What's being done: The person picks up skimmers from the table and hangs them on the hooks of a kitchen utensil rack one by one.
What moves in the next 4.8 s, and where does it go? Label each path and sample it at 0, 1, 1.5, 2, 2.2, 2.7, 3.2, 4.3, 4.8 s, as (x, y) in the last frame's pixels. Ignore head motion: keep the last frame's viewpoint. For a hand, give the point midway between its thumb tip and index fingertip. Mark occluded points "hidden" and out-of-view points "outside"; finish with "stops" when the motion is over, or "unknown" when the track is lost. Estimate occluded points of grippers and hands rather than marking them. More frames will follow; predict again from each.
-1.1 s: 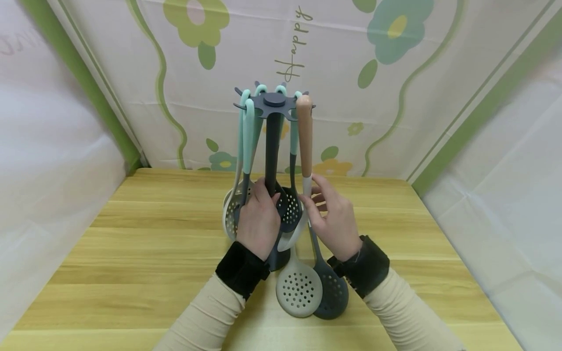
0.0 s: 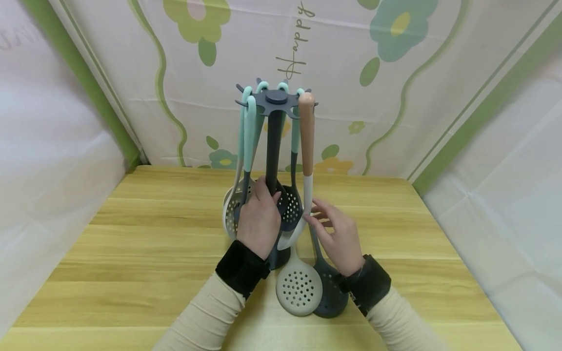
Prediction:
dark gray skimmer with mint handle: (317, 248) (317, 248) (317, 248) (317, 248) (317, 248) (316, 245) (317, 246) (333, 240) (341, 233)
right hand: (309, 210) (314, 220) (318, 225) (315, 229) (315, 232) (313, 240) (312, 238) (325, 218) (332, 210)

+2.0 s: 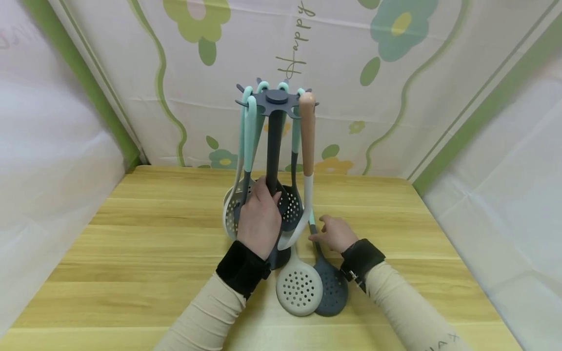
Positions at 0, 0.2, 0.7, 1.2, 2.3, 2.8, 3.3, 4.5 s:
dark gray skimmer with mint handle: (318, 248) (318, 248) (317, 246) (318, 247) (329, 238) (334, 230) (338, 214) (337, 200)
right hand: (316, 229) (315, 232) (313, 240) (313, 238) (326, 218) (332, 210) (335, 198) (333, 192)

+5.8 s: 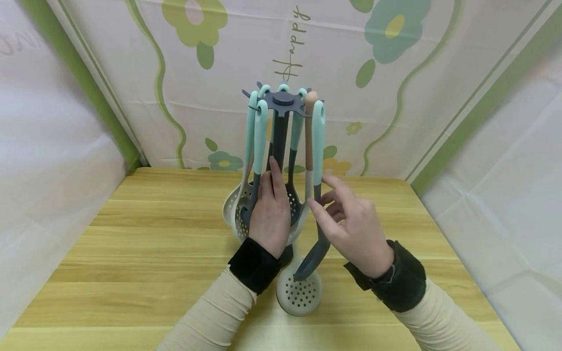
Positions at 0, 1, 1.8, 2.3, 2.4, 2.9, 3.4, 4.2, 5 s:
dark gray skimmer with mint handle: (317, 198) (314, 199) (305, 194) (301, 190) stops
left hand: (278, 178) (278, 179) (278, 179) (279, 182) (280, 182) (282, 187) (283, 192) stops
right hand: (316, 194) (312, 197) (303, 192) (298, 192) (298, 192) (300, 195) (318, 190) (301, 242) (302, 245)

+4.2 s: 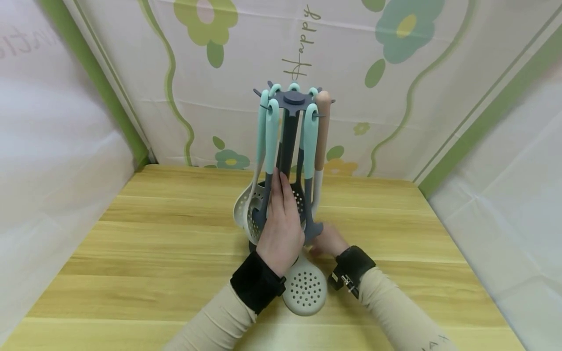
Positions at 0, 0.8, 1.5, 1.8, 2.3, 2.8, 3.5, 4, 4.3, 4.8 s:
light gray skimmer with mint handle: (302, 257) (313, 247) (343, 209) (344, 205) (349, 202) (348, 204) (338, 204) (321, 210) (291, 210) hidden
left hand: (292, 194) (290, 192) (290, 190) (290, 188) (291, 191) (292, 195) (295, 202) (293, 205) stops
right hand: (307, 242) (308, 244) (338, 206) (337, 207) (340, 207) (339, 212) (336, 218) (326, 226) (314, 225) (301, 226)

